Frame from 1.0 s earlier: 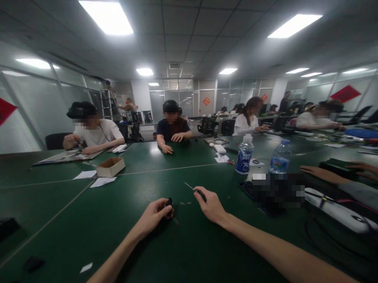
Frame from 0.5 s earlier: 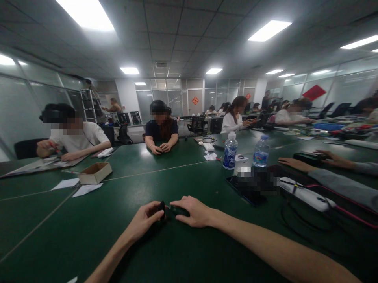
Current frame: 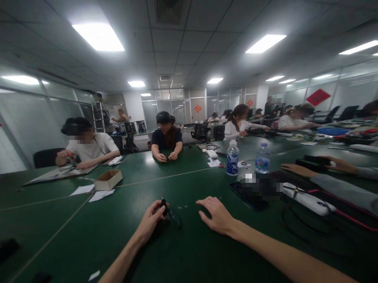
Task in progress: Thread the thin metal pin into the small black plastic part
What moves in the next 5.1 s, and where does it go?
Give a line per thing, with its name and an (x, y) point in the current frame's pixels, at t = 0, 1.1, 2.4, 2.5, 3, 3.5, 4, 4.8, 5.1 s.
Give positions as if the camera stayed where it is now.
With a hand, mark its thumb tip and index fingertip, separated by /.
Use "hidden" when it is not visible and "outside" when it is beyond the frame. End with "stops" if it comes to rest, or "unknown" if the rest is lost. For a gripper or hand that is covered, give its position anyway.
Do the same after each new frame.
thin metal screwdriver with dark green handle: (172, 216) (172, 216) (172, 216) (172, 216) (172, 216) (172, 216) (172, 216) (181, 204) (179, 209)
right hand: (202, 211)/(197, 201) (257, 188)/(266, 181) (247, 192)/(256, 181) (248, 192)/(256, 179) (261, 180)/(263, 184) (260, 181)/(263, 190) (242, 185)/(242, 191) (180, 206)/(181, 208) (178, 211)/(176, 208)

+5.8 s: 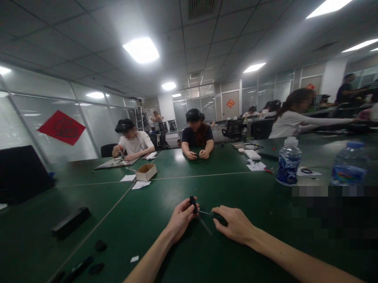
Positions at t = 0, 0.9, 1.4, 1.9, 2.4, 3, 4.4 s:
thin metal screwdriver with dark green handle: (214, 215) (214, 216) (214, 217) (220, 202) (215, 215) stops
left hand: (195, 205)/(196, 198) (198, 207)/(200, 205) (200, 209)/(202, 209) (201, 209)/(203, 211) (198, 206)/(200, 203) (198, 207)/(198, 199) (200, 209)/(198, 199)
right hand: (215, 219)/(211, 214) (214, 220)/(212, 216) (214, 220)/(211, 217) (219, 204)/(215, 204) (215, 217)/(213, 217) stops

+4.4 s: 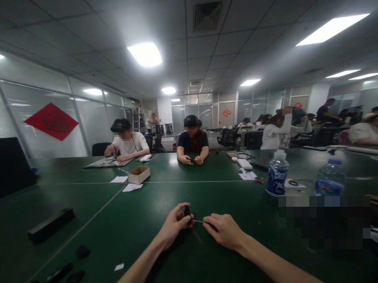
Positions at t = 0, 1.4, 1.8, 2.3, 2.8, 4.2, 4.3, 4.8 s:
thin metal screwdriver with dark green handle: (206, 223) (205, 223) (205, 222) (208, 213) (206, 219) (207, 223) (206, 222) (209, 211)
right hand: (206, 224)/(204, 225) (207, 227)/(202, 224) (207, 225)/(202, 222) (209, 215)/(205, 214) (207, 221)/(204, 221) (207, 225)/(202, 221) (206, 225)/(202, 221) (208, 214)/(206, 212)

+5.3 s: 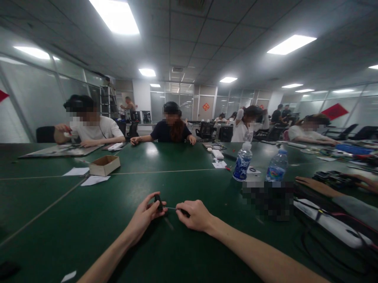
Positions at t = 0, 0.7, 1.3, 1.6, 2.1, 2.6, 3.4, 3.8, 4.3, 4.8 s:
left hand: (161, 201)/(160, 193) (160, 201)/(159, 195) (162, 205)/(163, 199) (163, 204)/(164, 201) (162, 203)/(163, 199) (163, 205)/(164, 200) stops

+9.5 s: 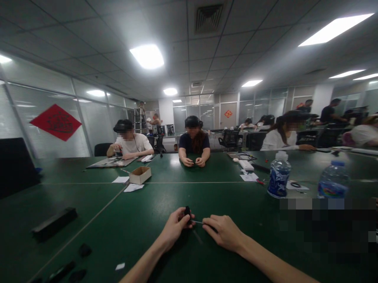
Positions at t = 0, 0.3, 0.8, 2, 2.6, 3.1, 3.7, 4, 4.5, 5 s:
thin metal screwdriver with dark green handle: (206, 224) (205, 224) (205, 223) (206, 224) (205, 224) (211, 211) (206, 223) stops
right hand: (204, 225)/(203, 227) (205, 225)/(203, 226) (205, 225)/(203, 227) (207, 227)/(202, 224) (206, 226)/(202, 223) (209, 213)/(205, 211) (206, 225)/(202, 225) stops

